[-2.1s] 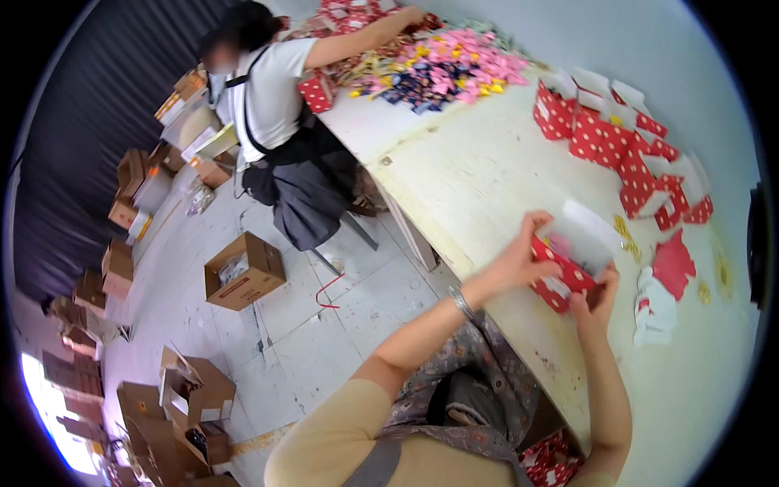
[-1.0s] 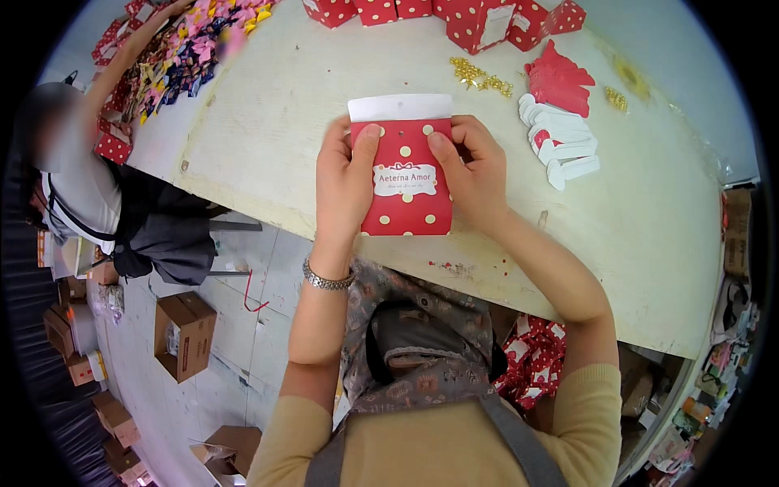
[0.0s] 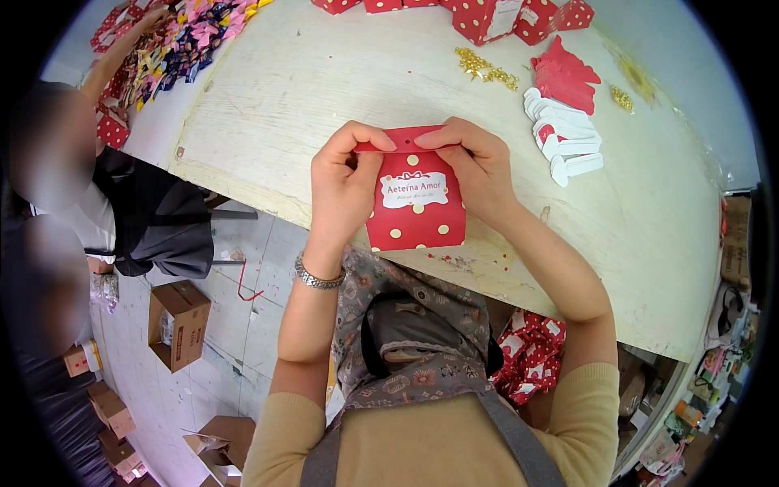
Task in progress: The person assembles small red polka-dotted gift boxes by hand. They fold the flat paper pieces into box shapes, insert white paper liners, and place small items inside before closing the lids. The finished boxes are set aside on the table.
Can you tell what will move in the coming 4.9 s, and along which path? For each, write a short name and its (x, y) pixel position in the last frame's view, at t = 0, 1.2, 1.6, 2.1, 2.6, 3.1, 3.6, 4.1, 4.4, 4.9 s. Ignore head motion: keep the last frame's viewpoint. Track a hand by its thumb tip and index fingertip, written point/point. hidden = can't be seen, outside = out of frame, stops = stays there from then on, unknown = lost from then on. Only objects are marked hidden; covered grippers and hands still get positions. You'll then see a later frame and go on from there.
red polka-dot gift box: (413, 189) (393, 140) (399, 144) (394, 146) (394, 147) (396, 145) (396, 142) (397, 140) (396, 138) (410, 134)
red and white paper handle strip: hidden hidden (602, 185) (368, 87) (361, 109) (356, 113) (371, 120) (392, 143) (379, 121) (397, 195)
small gold fastener: hidden hidden hidden hidden hidden (520, 82) (401, 145) (397, 146) (397, 146) hidden
left hand: (376, 142)/(385, 137) (377, 118)/(373, 108) (379, 123)/(377, 109) (375, 119)/(376, 110) (382, 136)/(373, 121) (381, 138)/(364, 121) (392, 145)/(377, 124) (392, 151)/(382, 131) (393, 160)/(389, 141) (391, 163)/(390, 154)
right hand: (438, 144)/(423, 142) (522, 166)/(533, 158) (597, 209)/(596, 211) (438, 138)/(437, 133) (438, 130)/(437, 136) (523, 88)/(523, 86) (417, 152)/(414, 141) (415, 152)/(413, 142) (426, 154)/(419, 140) (435, 176)/(425, 149)

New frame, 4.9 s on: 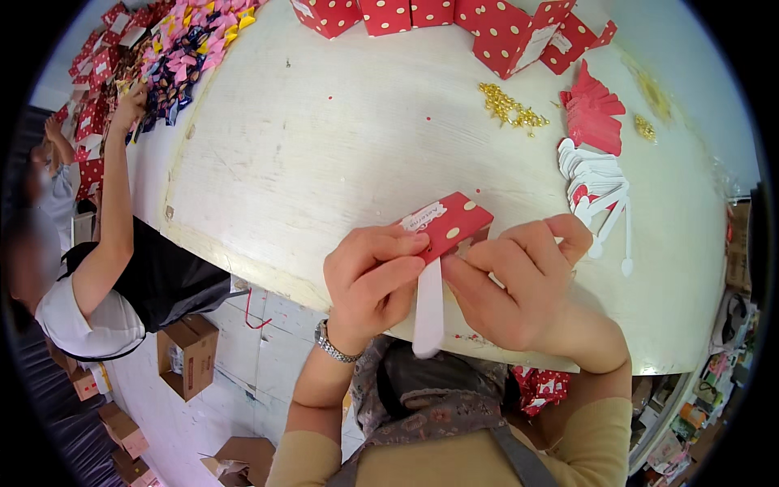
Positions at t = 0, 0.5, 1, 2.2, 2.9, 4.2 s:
red polka-dot gift box: (441, 226) (408, 242) (407, 239) (406, 242) (412, 240) (436, 280)
red and white paper handle strip: (428, 304) (402, 279) (398, 247) (401, 289) (407, 282) (416, 254)
left hand: (417, 255)/(419, 257) (395, 278)/(374, 281) (367, 239)/(387, 217) (404, 275)/(408, 243) (412, 271)/(409, 259) (434, 279)/(411, 218)
right hand: (469, 277)/(462, 257) (437, 257)/(449, 242) (421, 261)/(432, 246) (437, 272)/(439, 261) (432, 264)/(439, 257) (454, 274)/(469, 262)

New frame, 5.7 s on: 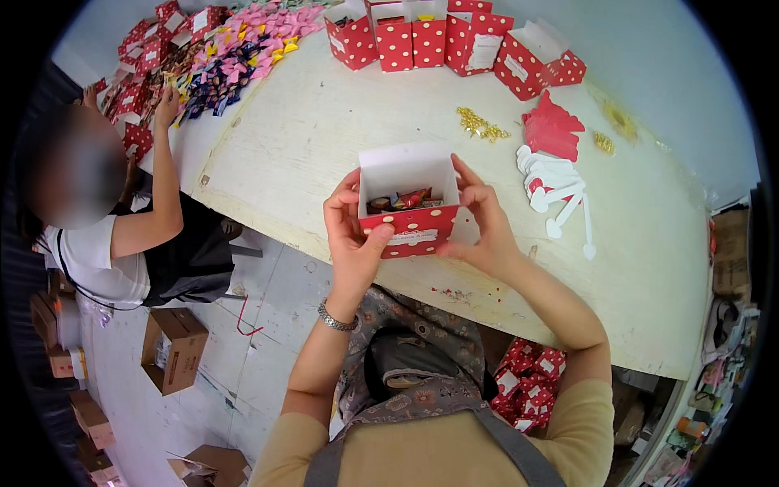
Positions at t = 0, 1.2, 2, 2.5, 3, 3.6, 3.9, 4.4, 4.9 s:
red polka-dot gift box: (409, 209) (414, 230) (417, 222) (411, 195) (414, 195) (411, 199) (410, 191) (406, 188) (419, 190)
red and white paper handle strip: (588, 226) (588, 226) (588, 226) (586, 224) (524, 219) (394, 168) (380, 153) (392, 157) (449, 206)
small gold fastener: hidden hidden hidden hidden hidden hidden (489, 139) (411, 183) hidden
left hand: (390, 221)/(356, 191) (384, 187)/(393, 181) (392, 178)/(383, 161) (400, 175)/(393, 168) (395, 174)/(393, 164) (403, 183)/(396, 173) (398, 175)/(387, 168) (400, 178)/(392, 162) (407, 190)/(407, 179)
right hand: (435, 249)/(460, 203) (439, 190)/(425, 190) (444, 201)/(438, 191) (534, 233)/(540, 223) (535, 245)/(532, 232) (432, 179)/(440, 175) (495, 143)/(496, 141) (426, 191)/(423, 183) (426, 196)/(427, 185)

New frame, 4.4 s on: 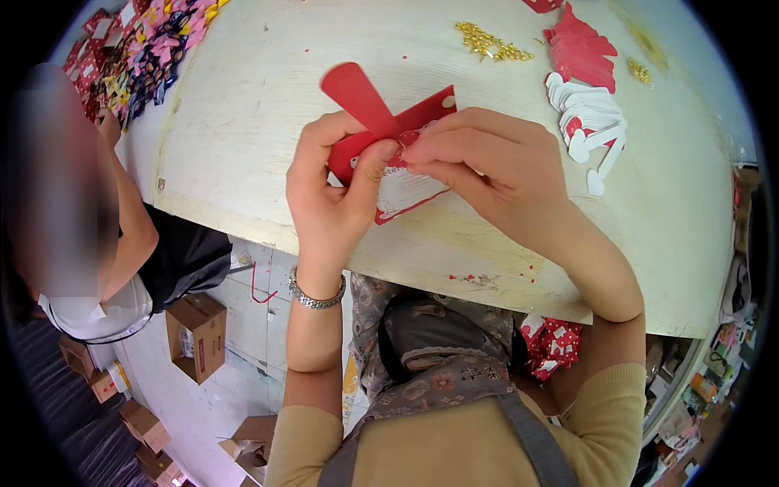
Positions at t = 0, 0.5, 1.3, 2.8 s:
red polka-dot gift box: (397, 158) (417, 159) (407, 182) (389, 161)
red and white paper handle strip: (369, 110) (430, 171) (379, 130) (435, 130)
left hand: (386, 142)/(368, 123) (399, 158)/(396, 146) (417, 178)/(398, 168) (362, 189)/(367, 164)
right hand: (428, 164)/(422, 153) (429, 167)/(428, 153) (422, 179)/(440, 152) (402, 208)/(422, 176)

